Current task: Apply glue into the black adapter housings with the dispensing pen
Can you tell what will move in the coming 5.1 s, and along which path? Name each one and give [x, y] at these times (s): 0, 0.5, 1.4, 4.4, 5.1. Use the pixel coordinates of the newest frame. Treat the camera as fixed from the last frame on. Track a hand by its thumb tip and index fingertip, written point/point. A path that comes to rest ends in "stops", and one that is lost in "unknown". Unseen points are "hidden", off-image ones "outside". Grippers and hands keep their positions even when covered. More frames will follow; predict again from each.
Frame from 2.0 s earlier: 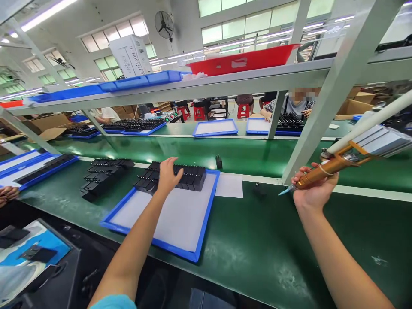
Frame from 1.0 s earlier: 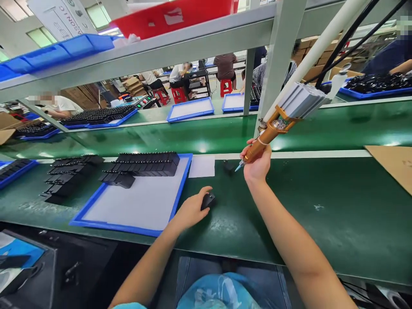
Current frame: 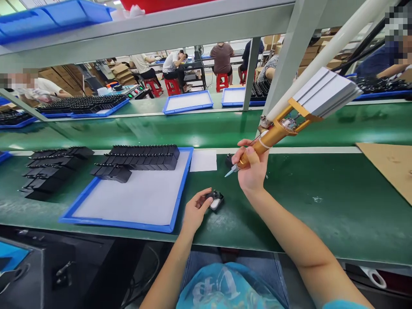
orange and silver glue dispensing pen: [274, 136] [275, 138] [273, 139] [266, 146] [273, 142]
black adapter housing: [214, 201] [213, 193] [212, 189] [223, 189] [222, 187]
left hand: [211, 198]/[211, 191] [217, 198]/[213, 186] [217, 194]/[213, 181] [227, 193]/[226, 180] [227, 192]/[222, 179]
right hand: [249, 148]/[254, 141] [246, 153]/[247, 146] [249, 156]/[248, 146] [247, 156]/[245, 145] [248, 159]/[243, 149]

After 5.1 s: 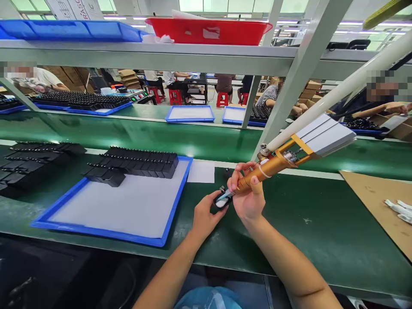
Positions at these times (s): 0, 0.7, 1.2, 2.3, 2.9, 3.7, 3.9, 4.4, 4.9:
orange and silver glue dispensing pen: [276, 164] [275, 160] [275, 155] [275, 151] [275, 153] [278, 150] [277, 150] [279, 150] [276, 151]
black adapter housing: [220, 201] [217, 200] [218, 197] hidden [216, 204] [167, 188] [156, 187] [152, 188] [152, 188]
black adapter housing: [228, 174] [228, 174] [228, 174] [228, 174] [228, 174] [228, 174] [228, 174] [229, 173] [218, 184]
left hand: [224, 206]/[221, 193] [221, 205]/[219, 194] [224, 198]/[224, 192] [222, 203]/[223, 193] [213, 194]/[217, 187] [167, 183]/[168, 172] [156, 182]/[156, 170] [234, 182]/[226, 166] [224, 185]/[225, 179]
right hand: [252, 176]/[248, 167] [258, 172]/[252, 160] [262, 165]/[258, 155] [263, 161]/[259, 157] [263, 162]/[260, 157] [266, 158]/[265, 154] stops

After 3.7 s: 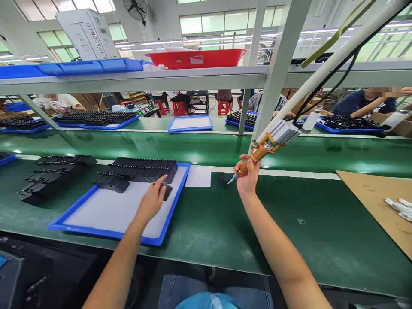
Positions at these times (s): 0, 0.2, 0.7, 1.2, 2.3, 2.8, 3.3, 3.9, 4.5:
black adapter housing: [165, 191] [157, 192] [152, 192] stops
black adapter housing: [223, 179] [223, 179] [225, 177] [213, 187] [216, 189] [217, 192] [218, 188] [217, 187] [224, 190]
left hand: [165, 187]/[167, 177] [157, 187]/[157, 176] [229, 185]/[222, 171] [219, 188]/[221, 182] [216, 190]/[217, 179] [219, 196]/[218, 187] [221, 192]/[218, 184] [221, 192]/[218, 184] [227, 195]/[224, 184]
right hand: [250, 160]/[251, 157] [251, 159]/[252, 156] [252, 159]/[254, 159] [250, 160]/[251, 159] [250, 159]/[251, 158] [249, 160]/[251, 157] [245, 162]/[245, 156] [246, 162]/[244, 159] [241, 165]/[239, 162]

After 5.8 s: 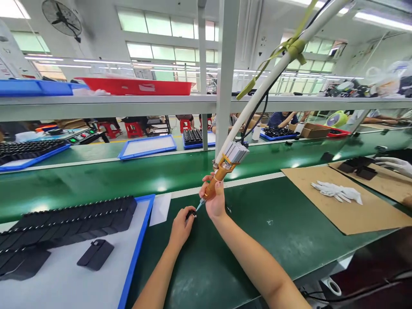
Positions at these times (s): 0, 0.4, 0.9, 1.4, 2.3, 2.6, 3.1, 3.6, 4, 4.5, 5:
orange and silver glue dispensing pen: [220, 173] [220, 172] [219, 173] [220, 172] [222, 171] [222, 171] [222, 171] [225, 169] stops
black adapter housing: [191, 215] [190, 215] [191, 216] [193, 215] [192, 216] [192, 216] [189, 216] [188, 217] [189, 217] [194, 216] [160, 223]
left hand: [192, 214]/[196, 209] [193, 216]/[194, 205] [196, 214]/[198, 214] [199, 212]/[199, 218] [193, 218]/[196, 208] [192, 219]/[195, 210] [194, 216]/[191, 204] [190, 212]/[189, 201] [192, 213]/[189, 201] [197, 217]/[195, 206] [163, 227]/[162, 212]

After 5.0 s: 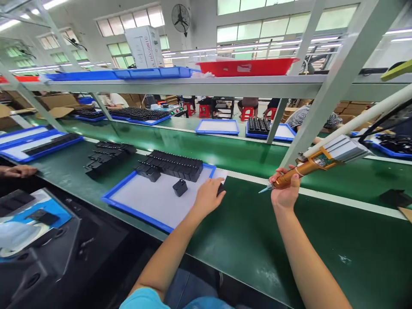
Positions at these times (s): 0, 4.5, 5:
orange and silver glue dispensing pen: [305, 167] [290, 169] [291, 169]
right hand: [297, 175]/[291, 168] [281, 173]/[277, 173] [282, 173]/[280, 170]

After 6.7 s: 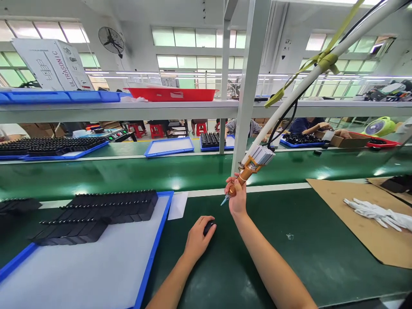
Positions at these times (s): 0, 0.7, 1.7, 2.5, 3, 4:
orange and silver glue dispensing pen: [246, 173] [247, 172] [247, 172] [245, 173] [241, 178] [239, 179]
black adapter housing: [209, 227] [209, 229] [205, 229] [212, 227] [204, 218] [203, 218]
left hand: [214, 224]/[216, 220] [215, 229]/[215, 219] [212, 232]/[214, 222] [215, 234]/[213, 222] [208, 222]/[204, 212] [208, 222]/[204, 211]
right hand: [236, 180]/[236, 175] [236, 180]/[236, 175] [236, 179]/[235, 175] [234, 181]/[233, 177] [229, 186]/[227, 180] [230, 188]/[226, 182]

